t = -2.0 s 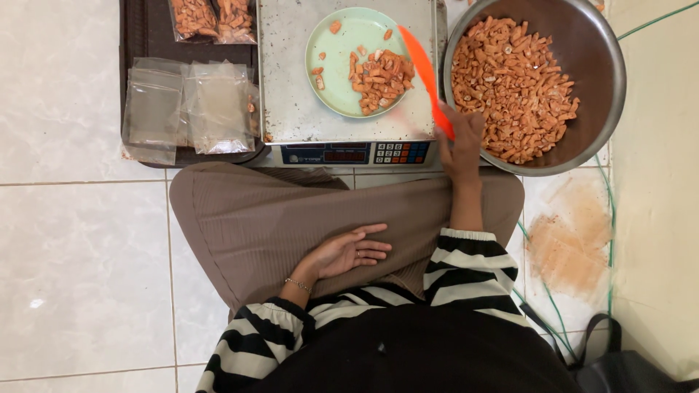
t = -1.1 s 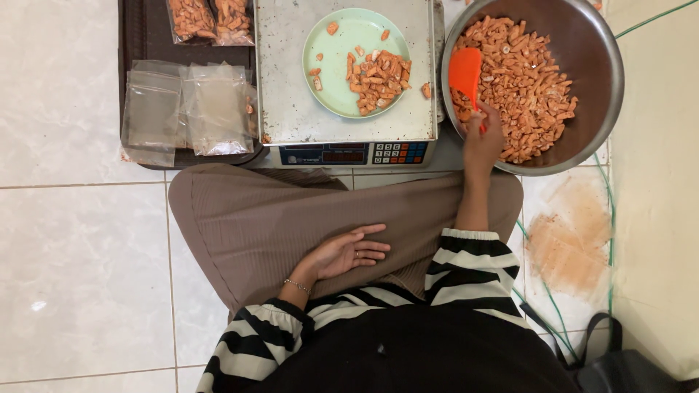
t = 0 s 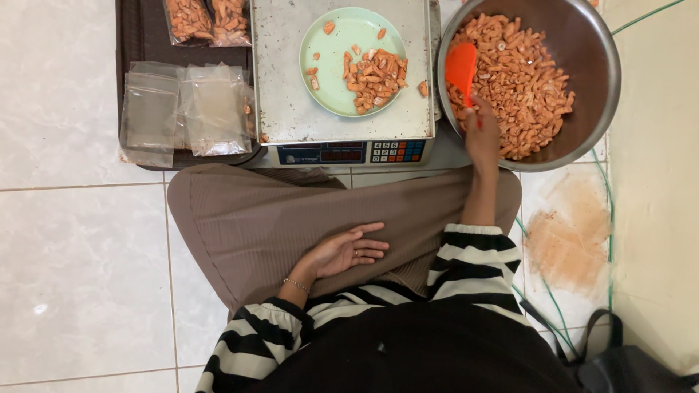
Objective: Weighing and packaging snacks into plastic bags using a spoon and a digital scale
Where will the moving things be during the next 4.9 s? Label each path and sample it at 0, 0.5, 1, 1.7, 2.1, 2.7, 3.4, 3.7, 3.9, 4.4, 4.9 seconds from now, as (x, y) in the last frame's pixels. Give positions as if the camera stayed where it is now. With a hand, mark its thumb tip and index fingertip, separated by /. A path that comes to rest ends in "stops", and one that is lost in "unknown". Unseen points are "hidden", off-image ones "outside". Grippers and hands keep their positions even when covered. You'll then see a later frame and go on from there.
orange plastic spoon: (463, 74) (466, 72) (438, 57) (474, 83) (464, 78) (464, 58) (486, 86) (475, 89) (475, 87) (470, 89) (453, 56)
right hand: (468, 109)/(468, 95) (490, 104)/(481, 94) (465, 117)/(462, 93) (474, 117)/(480, 102) (476, 112)/(473, 99) (480, 112)/(476, 91) (478, 116)/(489, 106) (475, 118)/(479, 108) (472, 119)/(478, 109) (485, 114)/(479, 109) (467, 118)/(464, 97)

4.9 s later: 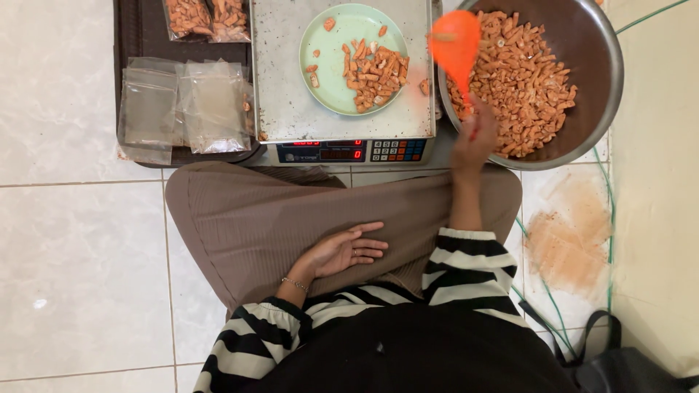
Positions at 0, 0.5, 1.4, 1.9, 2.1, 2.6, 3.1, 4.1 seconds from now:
orange plastic spoon: (458, 55) (488, 67) (467, 78) (468, 55) (434, 55) (503, 82) (477, 81) (472, 46)
right hand: (471, 118)/(468, 96) (477, 112)/(488, 96) (481, 112)/(477, 102) (483, 112)/(480, 90) (454, 120)/(455, 93) (480, 115)/(498, 102) (487, 110)/(484, 102) (463, 120)/(475, 92)

